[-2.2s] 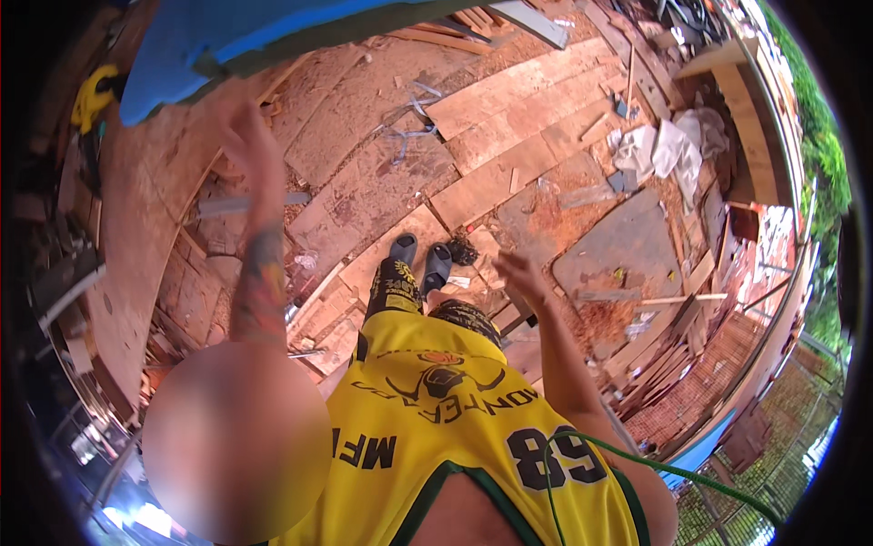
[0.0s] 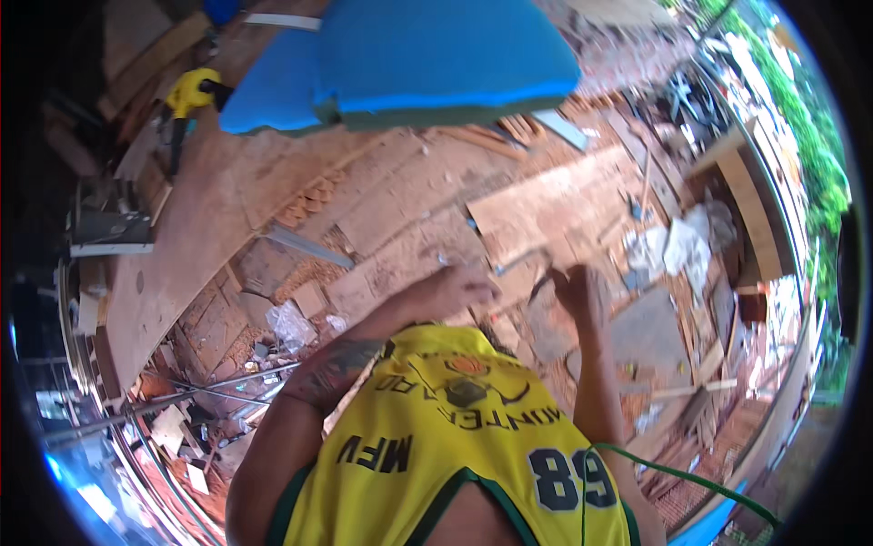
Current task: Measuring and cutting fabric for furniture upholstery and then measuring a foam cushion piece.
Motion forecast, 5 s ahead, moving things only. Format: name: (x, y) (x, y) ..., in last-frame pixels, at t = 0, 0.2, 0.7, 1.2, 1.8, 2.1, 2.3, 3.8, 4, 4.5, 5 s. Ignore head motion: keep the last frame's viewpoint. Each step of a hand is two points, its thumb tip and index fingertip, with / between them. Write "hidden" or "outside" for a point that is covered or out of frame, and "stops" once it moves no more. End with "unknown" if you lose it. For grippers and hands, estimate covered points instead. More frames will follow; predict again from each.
white soft measuring tape: (540, 284) (491, 292) (503, 183) (543, 125) (532, 77) (500, 24) (476, 26) (454, 68) stops
left hand: (489, 297)/(493, 294) (492, 286)/(499, 277) (304, 101)/(302, 109) (334, 60)/(335, 67) (524, 83)/(529, 100) (364, 65)/(365, 78) (337, 73)/(335, 84) (340, 100)/(347, 102) (340, 101)/(346, 102) (343, 105)/(353, 103) (345, 104)/(355, 102)
right hand: (547, 267)/(559, 268) (496, 315)/(480, 273) (534, 142)/(525, 138) (552, 108)/(542, 100) (542, 77)/(543, 74) (627, 15)/(631, 21) (617, 14)/(621, 19) (585, 36)/(592, 40) (586, 35)/(591, 39) stops

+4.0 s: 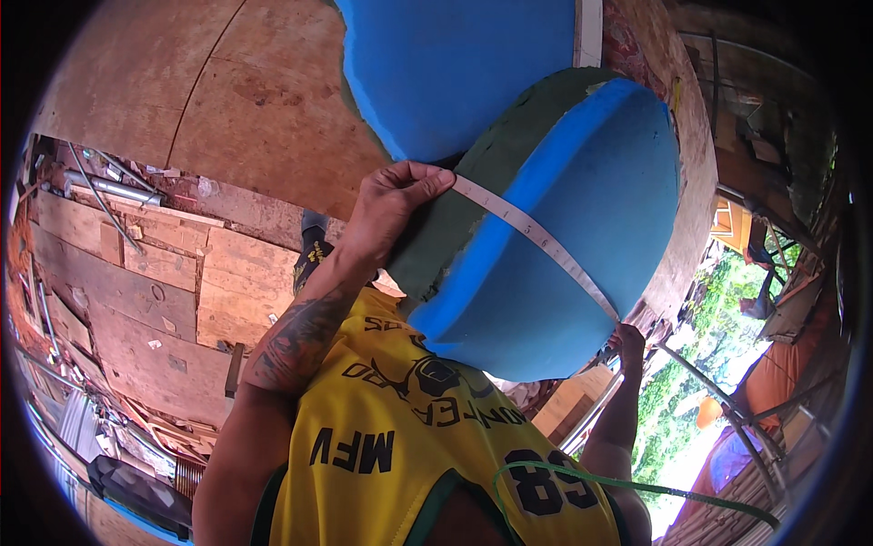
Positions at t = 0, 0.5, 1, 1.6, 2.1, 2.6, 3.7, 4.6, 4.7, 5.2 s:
left hand: (445, 173)/(447, 180) (440, 172)/(449, 181) (443, 171)/(452, 180) (444, 173)/(451, 186) (444, 174)/(451, 185) (443, 175)/(449, 186) (418, 149)/(423, 157) (399, 155)/(415, 155) (424, 174)/(435, 167) (417, 149)/(422, 156)
right hand: (619, 323)/(617, 325) (621, 326)/(619, 327) (620, 324)/(618, 325) (619, 322)/(617, 324) (618, 323)/(615, 324) (617, 321)/(614, 323) (605, 311)/(602, 314) stops

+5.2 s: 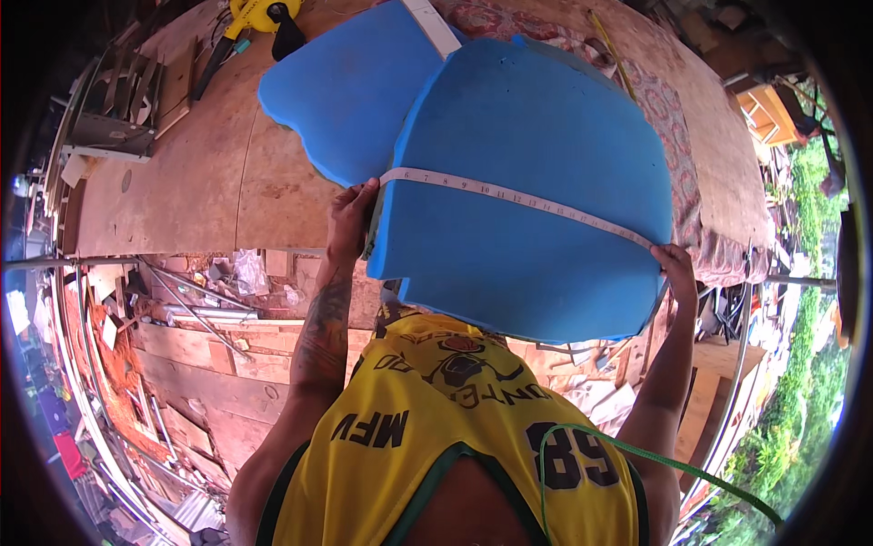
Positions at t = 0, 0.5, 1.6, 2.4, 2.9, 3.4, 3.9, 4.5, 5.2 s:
white soft measuring tape: (525, 201) (540, 202) (535, 184) (537, 201) (518, 162) (528, 152) (534, 146) (532, 172) (551, 168)
left hand: (373, 182)/(382, 186) (357, 181)/(368, 181) (321, 170)/(328, 173) (335, 150)/(340, 154) (358, 154)/(363, 163) (393, 155)/(391, 166) (392, 153)/(408, 165) (395, 160)/(390, 165) (362, 125)/(365, 133)
right hand: (655, 247)/(654, 254) (644, 246)/(652, 253) (642, 236)/(644, 241) (666, 235)/(668, 247) (662, 212)/(667, 221) (674, 215)/(676, 218) (683, 221)/(684, 221) (673, 219)/(675, 223) (647, 204)/(652, 210)

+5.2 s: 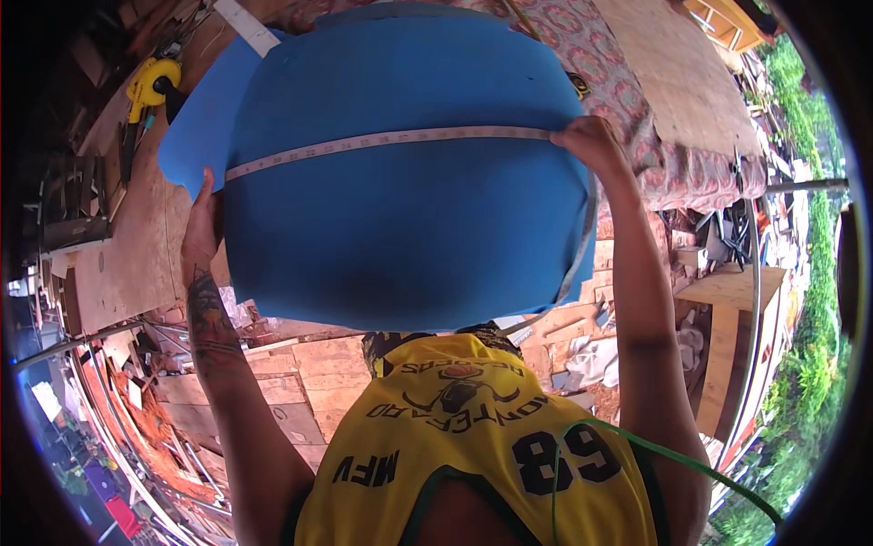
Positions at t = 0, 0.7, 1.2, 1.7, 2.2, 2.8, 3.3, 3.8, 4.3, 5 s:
white soft measuring tape: (402, 136) (433, 147) (473, 146) (555, 153) (564, 181) (549, 161) (528, 157) (568, 150) (550, 163) (515, 232)
left hand: (213, 171)/(233, 171) (228, 169)/(242, 182) (545, 189)/(552, 147) (535, 188)/(529, 147) (527, 192)/(517, 149) (534, 194)/(520, 148) unknown
right hand: (556, 137)/(569, 143) (553, 156)/(568, 158) (551, 147)/(553, 142) (593, 172)/(579, 176) (622, 263)/(610, 277) (592, 214)/(580, 216) (570, 216)/(560, 222) (604, 209)/(596, 217) (599, 225)/(588, 232) (562, 256)/(558, 265)

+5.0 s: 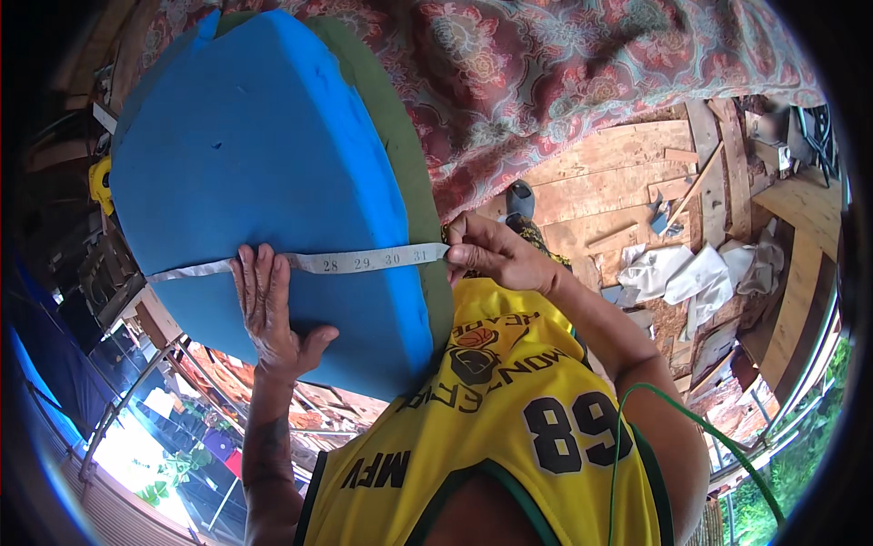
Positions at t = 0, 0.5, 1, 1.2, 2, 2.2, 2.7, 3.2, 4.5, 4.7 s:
white soft measuring tape: (327, 263) (333, 266) (333, 259) (334, 256) (331, 237) (327, 223) (240, 258) (197, 346) (148, 456) (124, 416)
left hand: (338, 328)/(278, 253) (342, 329)/(278, 258) (330, 327)/(263, 255) (325, 325)/(258, 254) (340, 309)/(278, 246) (354, 296)/(293, 232) (343, 392)/(384, 352) (275, 430)/(290, 427) (112, 448)/(107, 448) (166, 422)/(154, 419)
right hand: (452, 250)/(458, 257) (460, 203)/(451, 197) (440, 189)/(428, 187) (438, 187)/(424, 184) (471, 188)/(457, 183) (528, 226)/(518, 216) (462, 402)/(450, 387) (366, 409)/(359, 397) (145, 438)/(157, 424) (51, 374)/(54, 354)

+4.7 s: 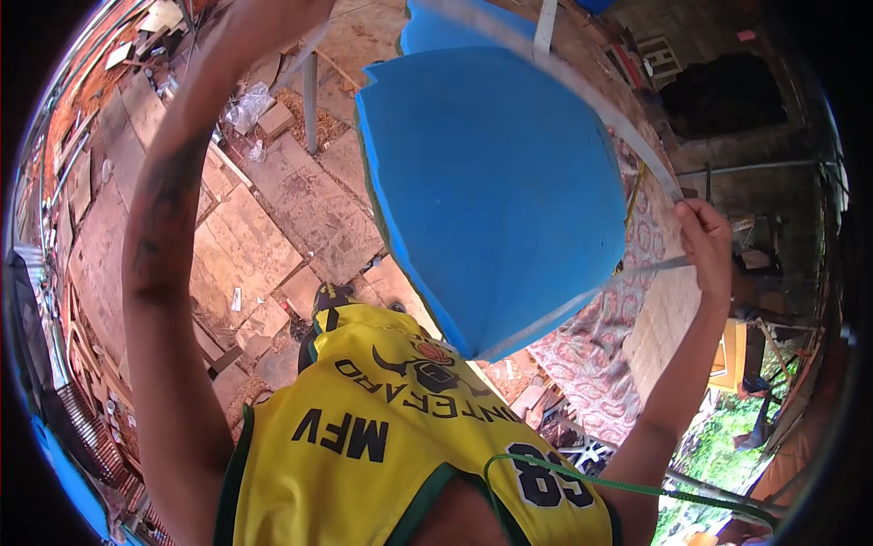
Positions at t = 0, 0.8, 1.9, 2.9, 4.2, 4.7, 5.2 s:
white soft measuring tape: (600, 106) (481, 183) (508, 181) (545, 139) (578, 136) (603, 144) (580, 146)
left hand: outside (329, 239)/(331, 240) (376, 218)/(389, 216) (355, 219)/(371, 211) (588, 137)/(599, 134) (592, 139)/(597, 140) (585, 137)/(588, 137)
right hand: (683, 204)/(675, 212) (608, 120)/(616, 132) (642, 126)/(638, 132) (641, 122)/(641, 126) (593, 140)/(587, 134) (612, 154)/(601, 147) (577, 151)/(570, 156)

